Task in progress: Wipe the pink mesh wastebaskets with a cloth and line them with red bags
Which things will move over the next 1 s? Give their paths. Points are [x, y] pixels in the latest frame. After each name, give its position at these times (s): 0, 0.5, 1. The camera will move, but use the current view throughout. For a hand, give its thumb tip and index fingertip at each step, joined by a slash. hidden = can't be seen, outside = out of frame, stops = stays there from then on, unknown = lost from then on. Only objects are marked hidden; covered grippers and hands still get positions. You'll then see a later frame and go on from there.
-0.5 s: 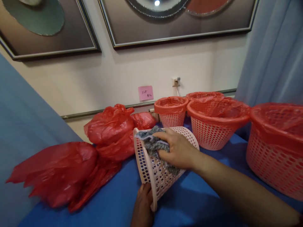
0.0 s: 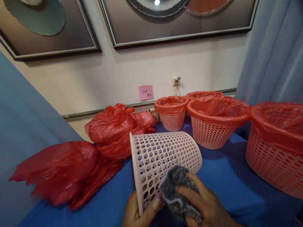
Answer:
pale pink unlined mesh wastebasket: [164, 164] [170, 160] [169, 157]
grey cleaning cloth: [179, 191] [166, 177] [163, 166]
left hand: [156, 203]/[156, 182] [163, 205]/[165, 189] [165, 203]/[169, 192]
right hand: [188, 208]/[176, 188] [179, 193]/[169, 174] [178, 180]/[161, 160]

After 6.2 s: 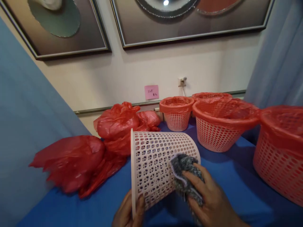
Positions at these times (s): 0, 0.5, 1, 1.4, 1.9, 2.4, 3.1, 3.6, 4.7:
pale pink unlined mesh wastebasket: hidden [162, 165] [166, 168] [167, 145] [164, 138] [167, 134] stops
grey cleaning cloth: [186, 177] [186, 141] [170, 136] [199, 133] [202, 136] [201, 142] [186, 172] [187, 168] hidden
right hand: [193, 192]/[184, 173] [187, 143]/[184, 133] [172, 138]/[166, 130] [198, 132]/[194, 128] [202, 134]/[197, 128] [201, 141]/[198, 136] [189, 175]/[182, 163] [190, 170]/[185, 160] unknown

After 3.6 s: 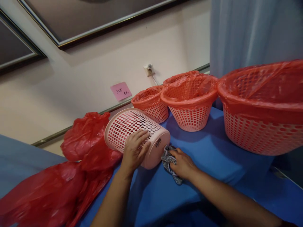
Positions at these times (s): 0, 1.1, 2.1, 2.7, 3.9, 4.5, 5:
grey cleaning cloth: [170, 162] hidden [166, 152] [160, 149] [168, 160] [166, 164] [156, 172]
left hand: [148, 142]/[150, 134] [152, 147]/[153, 137] [147, 146]/[152, 138] stops

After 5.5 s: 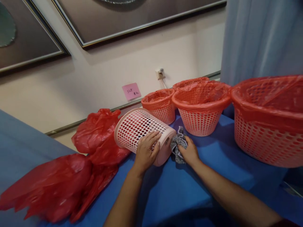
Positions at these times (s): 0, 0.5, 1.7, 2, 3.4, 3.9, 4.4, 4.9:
grey cleaning cloth: [178, 146] [176, 154] [168, 169] [164, 160] [180, 148] [163, 156] [157, 175] [183, 139]
right hand: [179, 146]/[178, 138] [176, 149]/[176, 143] [171, 161]/[168, 152] [168, 166]/[163, 155] [178, 146]/[177, 144] [166, 163]/[161, 150] [168, 178]/[161, 177] [182, 138]/[181, 134]

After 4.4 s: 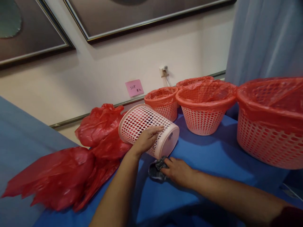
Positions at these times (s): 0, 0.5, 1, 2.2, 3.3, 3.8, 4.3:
grey cleaning cloth: [158, 170] [185, 136] [178, 149] [172, 147] [171, 147] [169, 148] [174, 162]
right hand: [169, 173]/[162, 172] [184, 136]/[183, 131] [179, 145]/[178, 140] [175, 151]/[172, 139] [174, 148]/[174, 140] [172, 148]/[171, 138] [172, 158]/[169, 153]

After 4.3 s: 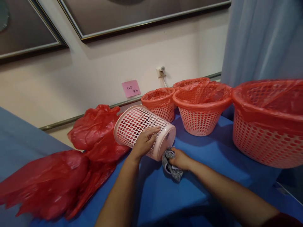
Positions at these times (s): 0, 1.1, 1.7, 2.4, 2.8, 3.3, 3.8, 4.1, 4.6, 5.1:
pale pink unlined mesh wastebasket: [144, 132] [143, 131] [144, 132] [144, 132] [144, 131] [145, 130] [146, 133] [139, 142] [150, 143] [148, 152]
grey cleaning cloth: [171, 164] [162, 139] [159, 146] [156, 155] [174, 152] [182, 141] [186, 142] [181, 145] [186, 149] [186, 152]
left hand: [156, 134]/[162, 130] [158, 136]/[163, 133] [154, 136]/[161, 131] [156, 136]/[161, 132] [156, 136]/[161, 131] [126, 121]/[124, 119] [115, 125]/[117, 130] [122, 151]/[122, 149] [161, 162]/[151, 157] [153, 160]/[146, 150]
right hand: [169, 161]/[166, 155] [171, 144]/[164, 131] unknown

